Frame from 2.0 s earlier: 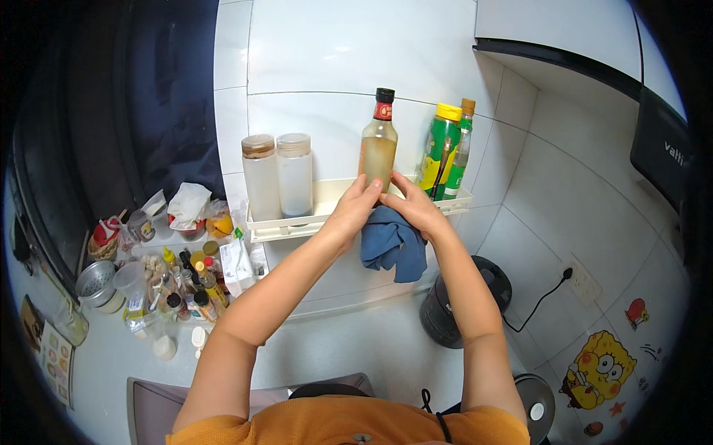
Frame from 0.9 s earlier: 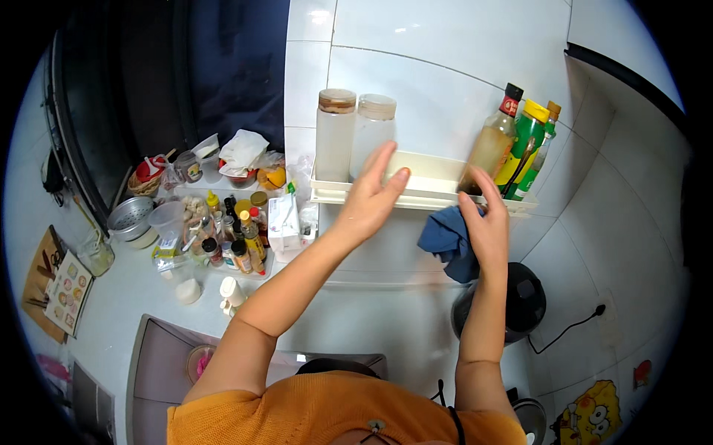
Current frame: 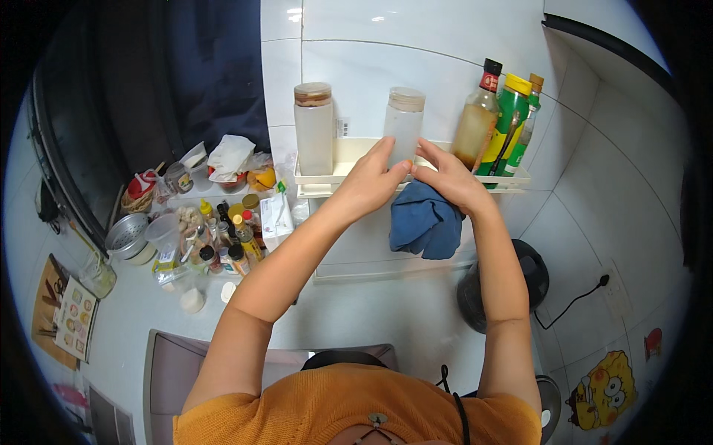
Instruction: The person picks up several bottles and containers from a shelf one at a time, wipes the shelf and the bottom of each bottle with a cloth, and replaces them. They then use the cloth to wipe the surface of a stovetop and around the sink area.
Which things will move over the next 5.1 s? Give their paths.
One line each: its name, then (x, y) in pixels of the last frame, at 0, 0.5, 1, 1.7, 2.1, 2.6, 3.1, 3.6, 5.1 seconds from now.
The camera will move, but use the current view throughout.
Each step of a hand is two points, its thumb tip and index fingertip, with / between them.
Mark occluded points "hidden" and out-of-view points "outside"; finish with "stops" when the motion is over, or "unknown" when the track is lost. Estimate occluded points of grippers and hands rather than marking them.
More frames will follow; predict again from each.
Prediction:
blue cloth: (426, 220) (448, 229) (400, 219) (383, 212) (424, 217) (434, 233) (364, 301) (286, 330) (312, 285)
frosted jar with pale lid: (402, 128) (438, 129) stops
frosted jar with brown-stained lid: (314, 129) (314, 129) (314, 129) (347, 126) (398, 127) (403, 124) stops
oil dispenser with white top and handle: (228, 294) (228, 294) (228, 294) (228, 294) (228, 294) (228, 294) (228, 294) (228, 294) (292, 216)
left hand: (412, 164)/(395, 139) (448, 164)/(431, 141) (315, 139)/(309, 115) (343, 154)/(336, 137) (389, 158)/(382, 149) (336, 190)/(336, 169) (225, 315)/(223, 307) (235, 332)/(228, 315) (275, 267)/(282, 235)
right hand: (413, 169)/(417, 141) (443, 179)/(456, 151) (386, 166)/(385, 136) (364, 159)/(370, 132) (411, 163)/(417, 138) (436, 179)/(430, 158) (359, 262)/(348, 256) (273, 311)/(271, 295) (306, 261)/(328, 222)

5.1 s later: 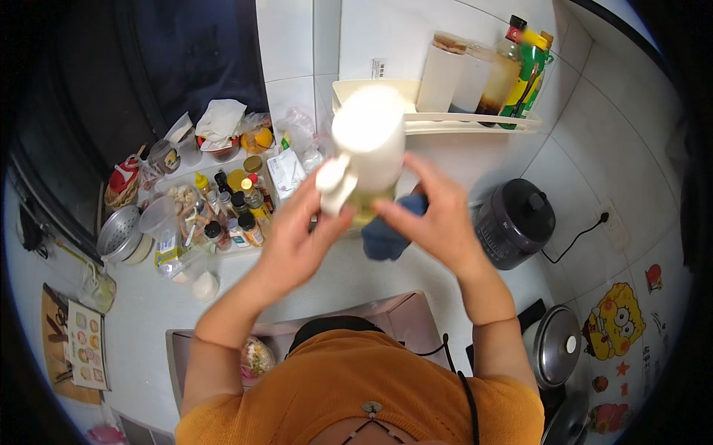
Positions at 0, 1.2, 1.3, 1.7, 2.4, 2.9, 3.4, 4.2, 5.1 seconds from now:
blue cloth: (390, 231) (445, 124) (443, 125) (440, 132) (449, 143) (403, 229) (319, 288) (312, 304) (355, 290)
oil dispenser with white top and handle: (365, 156) (407, 56) (405, 59) (398, 63) (405, 78) (400, 72) stops
clear plastic container with white powder: (202, 280) (202, 280) (202, 280) (202, 280) (202, 280) (202, 280) (202, 280) (202, 280) (250, 291)
left hand: (344, 219)/(342, 182) (402, 51)/(398, 59) (398, 54)/(395, 58) (392, 57)/(390, 62) (384, 56)/(378, 54) (254, 235)/(259, 227) (235, 340)/(237, 335) (185, 279)/(173, 274) (229, 282)/(228, 282)
right hand: (380, 206)/(398, 161) (420, 67)/(427, 58) (419, 69)/(424, 56) (415, 75)/(416, 54) (434, 83)/(439, 63) (423, 185)/(416, 170) (324, 243)/(319, 247) (326, 272)/(319, 275) (364, 258)/(354, 262)

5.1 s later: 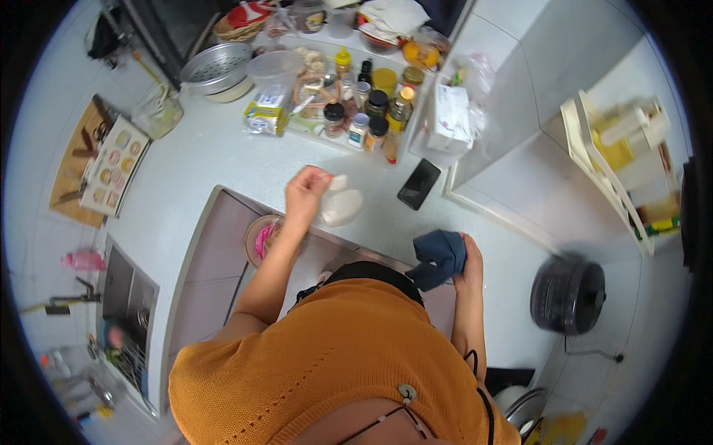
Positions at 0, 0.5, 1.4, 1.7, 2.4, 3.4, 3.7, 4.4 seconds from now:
blue cloth: (438, 258) (428, 247) (365, 214) (366, 228) (336, 258) (320, 383) (326, 399) (354, 436)
clear plastic container with white powder: (342, 198) (329, 197) (311, 150) (302, 151) stops
left hand: (326, 178)/(326, 178) (315, 187)/(313, 188) (301, 142)/(299, 139) (288, 143)/(280, 135) (240, 247)/(244, 242) (269, 297)/(278, 295) (274, 307)/(283, 303) (309, 373)/(315, 370)
right hand: (465, 236)/(455, 233) (448, 216)/(437, 218) (390, 185)/(379, 186) (395, 199)/(384, 200) (365, 232)/(350, 230) (351, 390)/(350, 379) (358, 413)/(358, 402) (377, 444)/(378, 436)

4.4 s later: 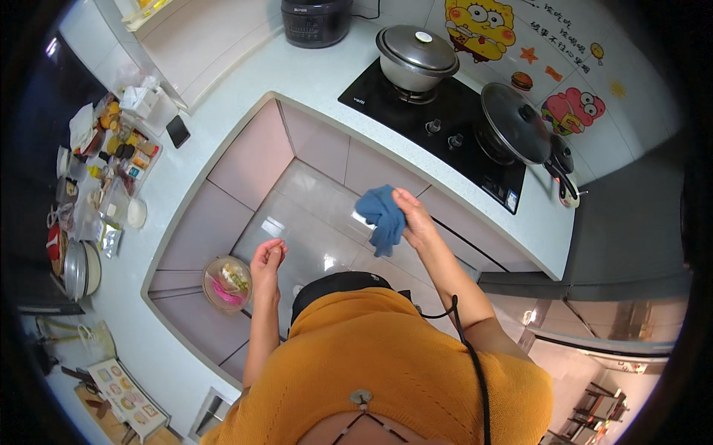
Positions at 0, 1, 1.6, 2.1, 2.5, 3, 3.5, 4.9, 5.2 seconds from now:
blue cloth: (381, 218) (379, 121) (332, 101) (405, 150) (407, 133) (354, 100) (375, 120) (377, 76) (393, 61)
left hand: (275, 246)/(278, 241) (279, 151)/(282, 149) (272, 124)/(275, 123) (311, 122)/(314, 121) (313, 95)/(315, 91) (317, 100)/(318, 96) (308, 92)/(310, 90) (316, 84)/(317, 82) (314, 85)/(314, 82)
right hand: (394, 191)/(385, 191) (373, 131)/(382, 114) (313, 111)/(317, 98) (395, 167)/(393, 150) (395, 142)/(395, 128) (347, 104)/(347, 92) (372, 135)/(370, 121) (370, 79)/(374, 73) (388, 61)/(398, 61)

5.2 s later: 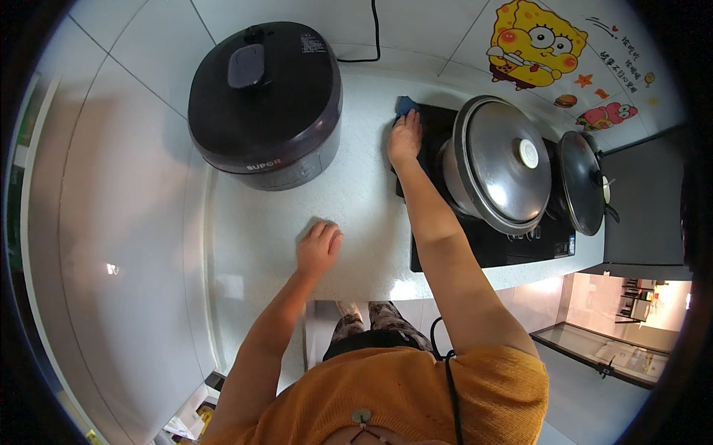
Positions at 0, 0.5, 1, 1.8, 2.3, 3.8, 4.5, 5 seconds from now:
blue cloth: (405, 116) (412, 122) (428, 121) (404, 160) (428, 217) (507, 247) (544, 245) (446, 251)
left hand: (340, 235)/(336, 229) (340, 235)/(337, 229) (340, 237)/(336, 231) (341, 227)/(336, 224) (329, 233)/(327, 229) (391, 254)/(386, 247) (395, 254)/(389, 248) (377, 262)/(376, 255)
right hand: (401, 121)/(409, 111) (390, 128)/(406, 115) (421, 106)/(443, 110) (405, 183)/(399, 163) (447, 242)/(430, 229) (516, 262)/(513, 251) (532, 266)/(536, 255) (429, 290)/(428, 271)

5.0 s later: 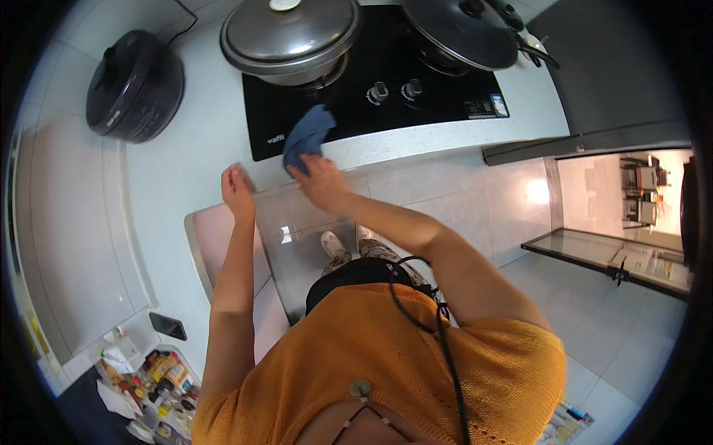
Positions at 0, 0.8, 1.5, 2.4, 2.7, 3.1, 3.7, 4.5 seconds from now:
blue cloth: (308, 140) (484, 120) (437, 103) (482, 95) (443, 108) (436, 111) (368, 92) (374, 50)
left hand: (237, 170)/(239, 165) (337, 146)/(336, 140) (353, 133)/(345, 124) (356, 133)/(348, 124) (359, 133)/(350, 123) (363, 131)/(356, 122) (322, 131)/(322, 123) (329, 128)/(328, 121)
right hand: (305, 186)/(295, 166) (494, 150)/(488, 133) (423, 116)/(421, 94) (470, 87)/(470, 70) (435, 113)/(427, 96) (434, 126)/(422, 111) (365, 100)/(357, 75) (366, 73)/(366, 51)

